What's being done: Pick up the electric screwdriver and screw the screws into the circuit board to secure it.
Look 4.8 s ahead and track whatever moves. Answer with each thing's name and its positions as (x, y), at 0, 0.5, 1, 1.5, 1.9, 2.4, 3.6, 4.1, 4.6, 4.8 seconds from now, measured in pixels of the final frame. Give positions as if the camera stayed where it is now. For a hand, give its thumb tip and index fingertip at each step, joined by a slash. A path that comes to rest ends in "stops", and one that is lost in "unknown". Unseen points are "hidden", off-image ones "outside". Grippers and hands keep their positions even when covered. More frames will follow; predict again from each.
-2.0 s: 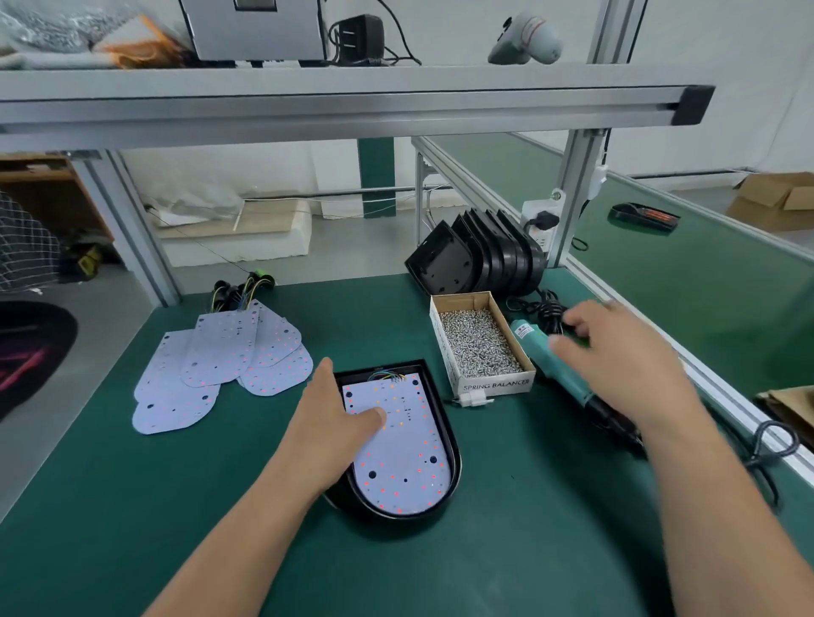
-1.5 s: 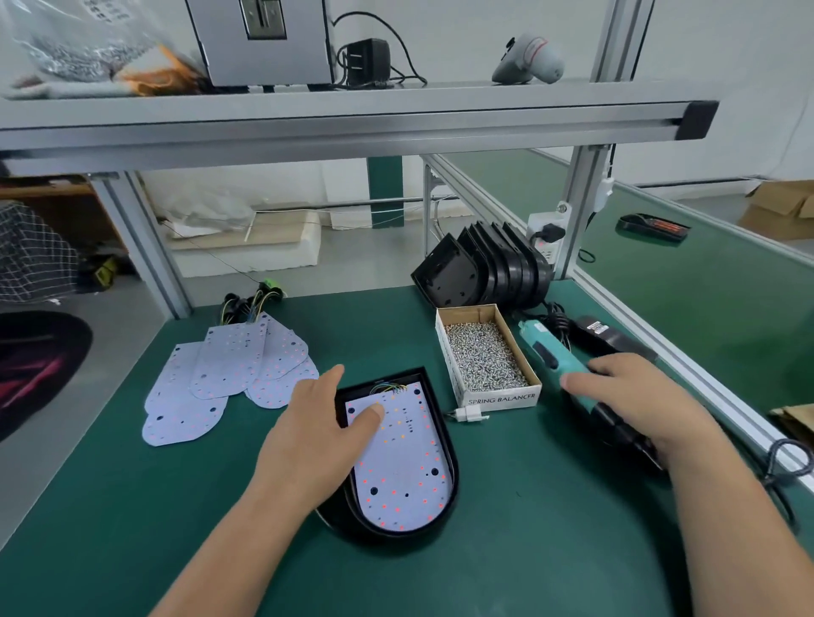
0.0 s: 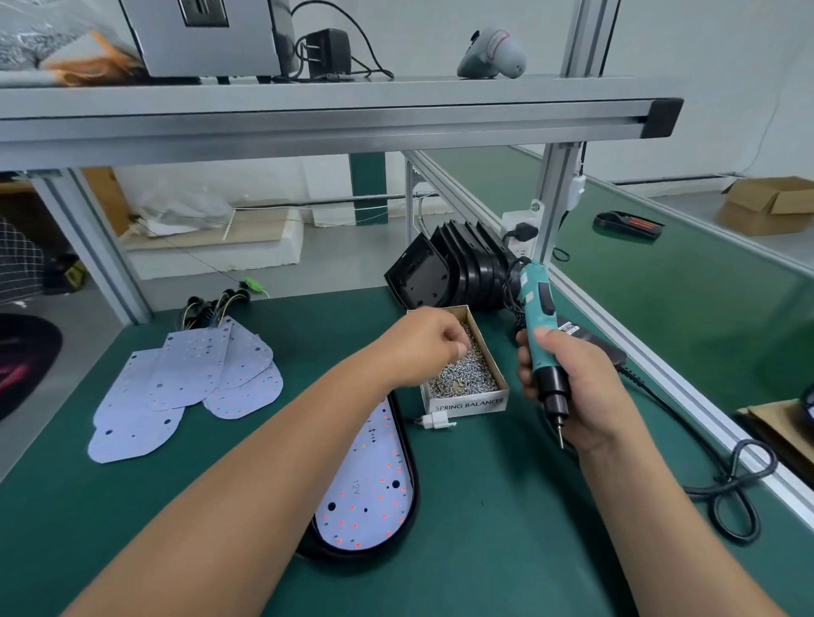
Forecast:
teal electric screwdriver: (543, 341) (515, 342) (451, 311) (474, 343) (483, 339) (495, 340) (487, 344) (479, 350) stops
small silver screw: hidden (334, 365) (348, 420) (361, 430) (371, 437) (382, 446) (378, 445) (375, 446) (380, 450) (381, 449)
left hand: (461, 348)/(466, 351) (344, 355)/(347, 353) (334, 435)/(339, 420) (349, 443)/(365, 427) (355, 451)/(367, 436) (365, 465)/(377, 449) (371, 470)/(371, 448) (364, 460)/(369, 441) (366, 468)/(372, 447) (366, 467)/(375, 445)
right hand: (534, 331)/(514, 338) (505, 331)/(485, 335) (498, 275)/(429, 287) (508, 292)/(462, 302) (487, 297)/(467, 295) (487, 294)/(480, 298) (479, 302)/(481, 315) (473, 305)/(468, 318) stops

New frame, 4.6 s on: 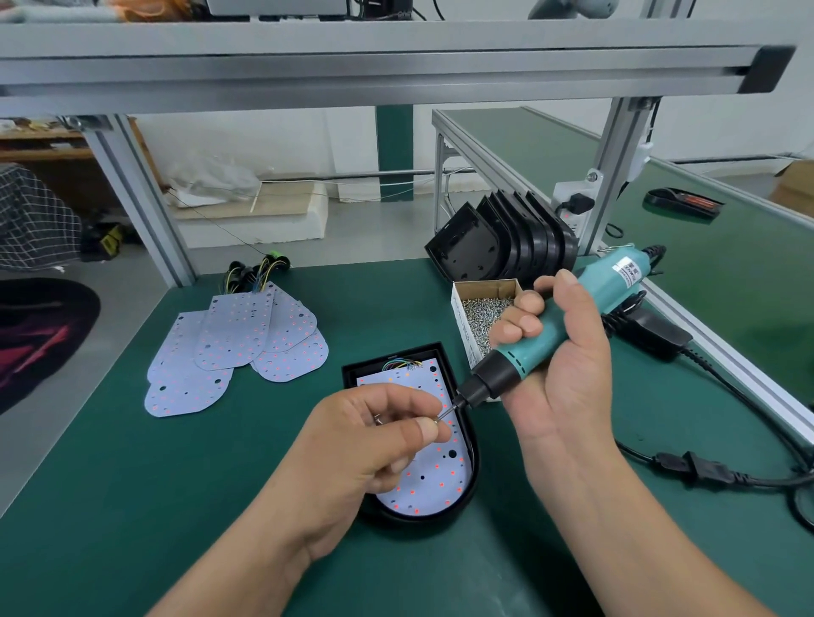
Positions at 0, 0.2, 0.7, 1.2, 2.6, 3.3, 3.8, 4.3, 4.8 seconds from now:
black housing with white LED circuit board: (426, 452) (426, 452) (426, 452) (401, 437) (413, 443) (410, 441) (428, 451) stops
teal electric screwdriver: (557, 323) (560, 323) (558, 324) (534, 330) (509, 335) (521, 328) (530, 328) (550, 324) (565, 323)
small silver screw: (439, 419) (441, 417) (441, 419) (431, 446) (427, 475) (431, 470) (443, 465) hidden hidden
left hand: (434, 435)/(438, 413) (434, 433)/(440, 412) (372, 376)/(377, 375) (366, 371)/(338, 363) (388, 399)/(338, 412) (380, 379)/(332, 407) (400, 396)/(407, 420) (442, 477)/(439, 479) (425, 408)/(423, 427)
right hand: (548, 274)/(540, 288) (555, 273)/(546, 287) (552, 275)/(543, 289) (511, 293)/(511, 305) (475, 309)/(479, 317) (484, 304)/(482, 310) (500, 297)/(499, 308) (530, 287)/(529, 295) (555, 276)/(553, 288)

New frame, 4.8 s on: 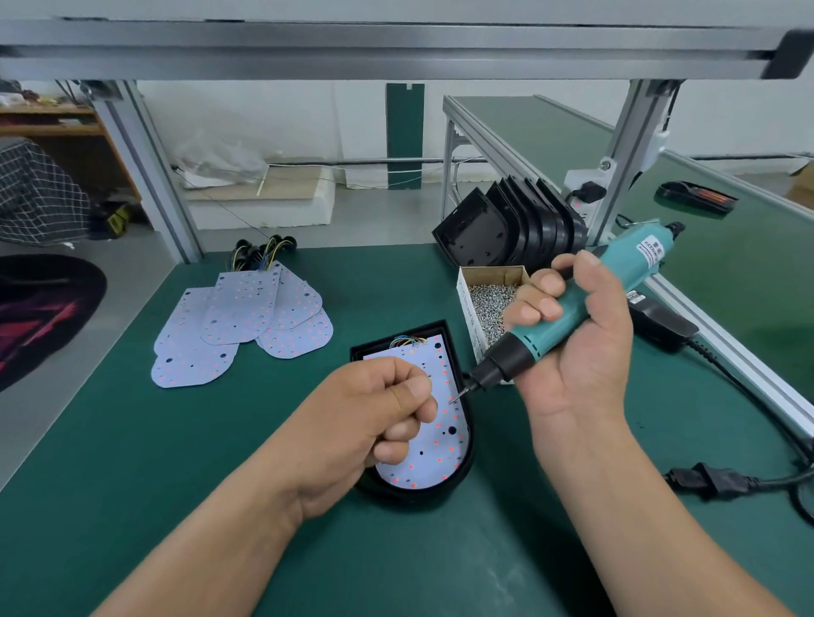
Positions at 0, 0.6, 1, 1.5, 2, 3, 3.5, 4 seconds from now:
black housing with white LED circuit board: (430, 420) (430, 420) (430, 420) (430, 420) (430, 420) (412, 413) (416, 419) (414, 420)
teal electric screwdriver: (572, 305) (584, 301) (580, 300) (563, 300) (564, 302) (543, 311) (517, 313) (513, 313)
small silver screw: hidden (445, 396) (446, 398) (442, 396) (443, 397) (429, 424) (430, 444) (433, 446)
left hand: (429, 385)/(426, 403) (440, 413)/(448, 401) (441, 417)/(442, 402) (433, 405)/(426, 394) (433, 412)/(428, 399) (389, 375)/(343, 397) (404, 385)/(347, 395) (402, 385)/(352, 391)
right hand: (564, 258)/(562, 270) (572, 256)/(571, 267) (566, 256)/(566, 266) (550, 252)/(542, 265) (550, 256)/(545, 266) (516, 269)/(514, 285) (485, 283)/(490, 293) (476, 286)/(481, 296)

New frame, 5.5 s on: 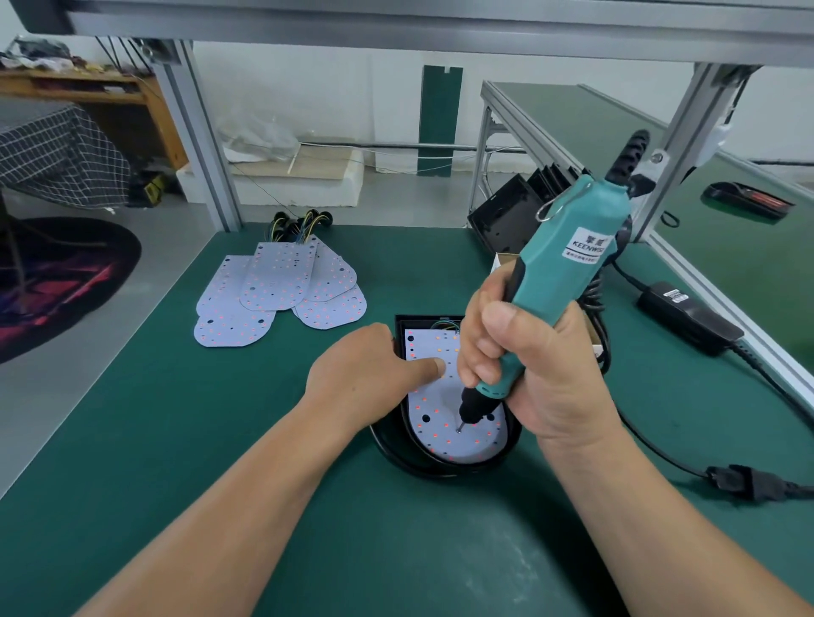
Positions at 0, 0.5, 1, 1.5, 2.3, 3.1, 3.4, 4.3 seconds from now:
black housing with white LED circuit board: (445, 396) (477, 389) stops
teal electric screwdriver: (544, 293) (627, 286) (618, 291) (635, 288) (625, 289) (621, 290) (618, 289) (615, 283)
small silver screw: hidden hidden hidden (477, 363) (476, 376) (476, 379) (476, 381) (472, 374)
left hand: (440, 362)/(383, 361) (367, 309)/(364, 326) (429, 335)/(432, 346) (469, 359)/(482, 371) (462, 384)/(469, 374) (468, 387)/(472, 378) (468, 388)/(471, 377) (455, 384)/(461, 369)
right hand: (479, 312)/(502, 323) (617, 240)/(612, 248) (605, 251)/(609, 260) (629, 243)/(627, 253) (610, 248)/(611, 255) (607, 248)/(608, 255) (602, 249)/(602, 255) (601, 236)/(588, 254)

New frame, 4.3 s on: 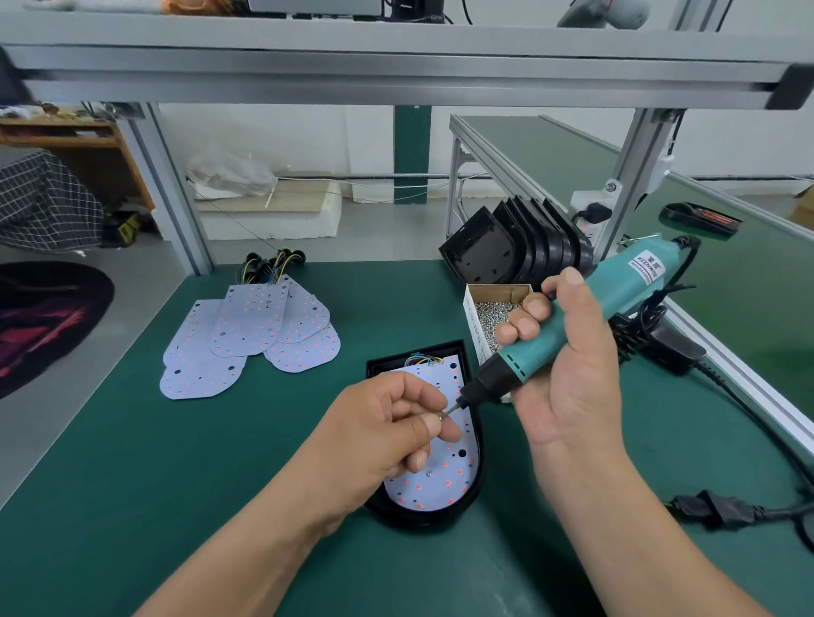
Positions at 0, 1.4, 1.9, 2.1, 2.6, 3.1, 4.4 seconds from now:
teal electric screwdriver: (572, 318) (596, 322) (575, 310) (564, 306) (544, 297) (523, 289) (577, 317)
small silver screw: (444, 413) (466, 386) (458, 391) stops
left hand: (427, 424)/(432, 409) (413, 395)/(377, 394) (412, 394)/(378, 392) (413, 394)/(377, 392) (410, 394)/(377, 391) (411, 394)/(379, 391) (325, 370)/(344, 359)
right hand: (555, 273)/(545, 291) (577, 281)/(580, 296) (544, 276)/(550, 296) (531, 273)/(538, 293) (502, 273)/(510, 281) (475, 284)/(479, 286) (580, 270)/(565, 286)

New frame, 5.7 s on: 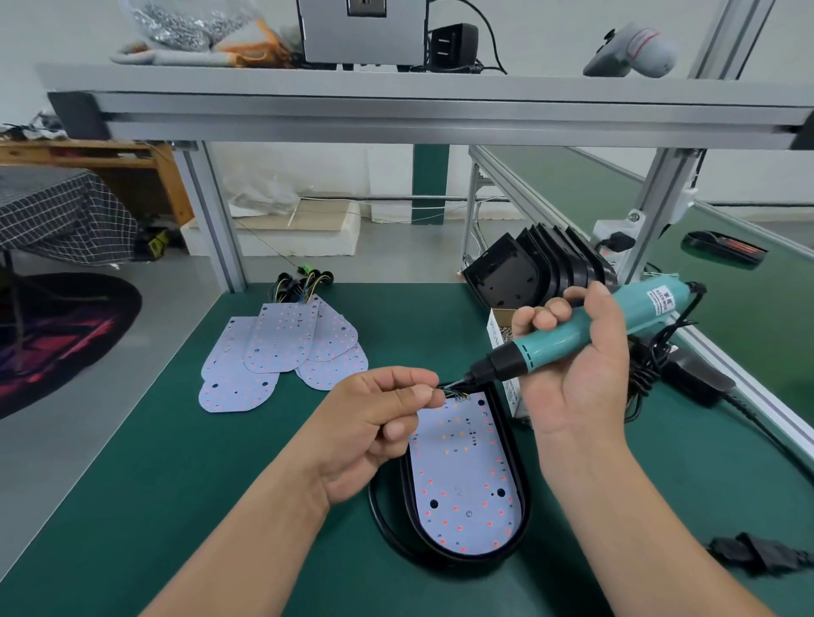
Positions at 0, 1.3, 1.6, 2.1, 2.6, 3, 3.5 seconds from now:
teal electric screwdriver: (579, 331) (572, 331) (570, 336) (571, 345) (561, 337) (546, 335) (535, 330)
small silver screw: (439, 388) (440, 394) (443, 397) (446, 397) (435, 402) (432, 415) (426, 423)
left hand: (428, 402)/(435, 390) (427, 405)/(430, 395) (431, 407)/(429, 391) (431, 395)/(432, 375) (423, 435)/(408, 427) (436, 449)/(422, 409) (437, 449)/(423, 404)
right hand: (581, 283)/(571, 298) (572, 285)/(554, 300) (562, 295)/(556, 306) (582, 298)/(565, 313) (555, 295)/(545, 311) (521, 301)/(524, 316) (498, 304)/(504, 316)

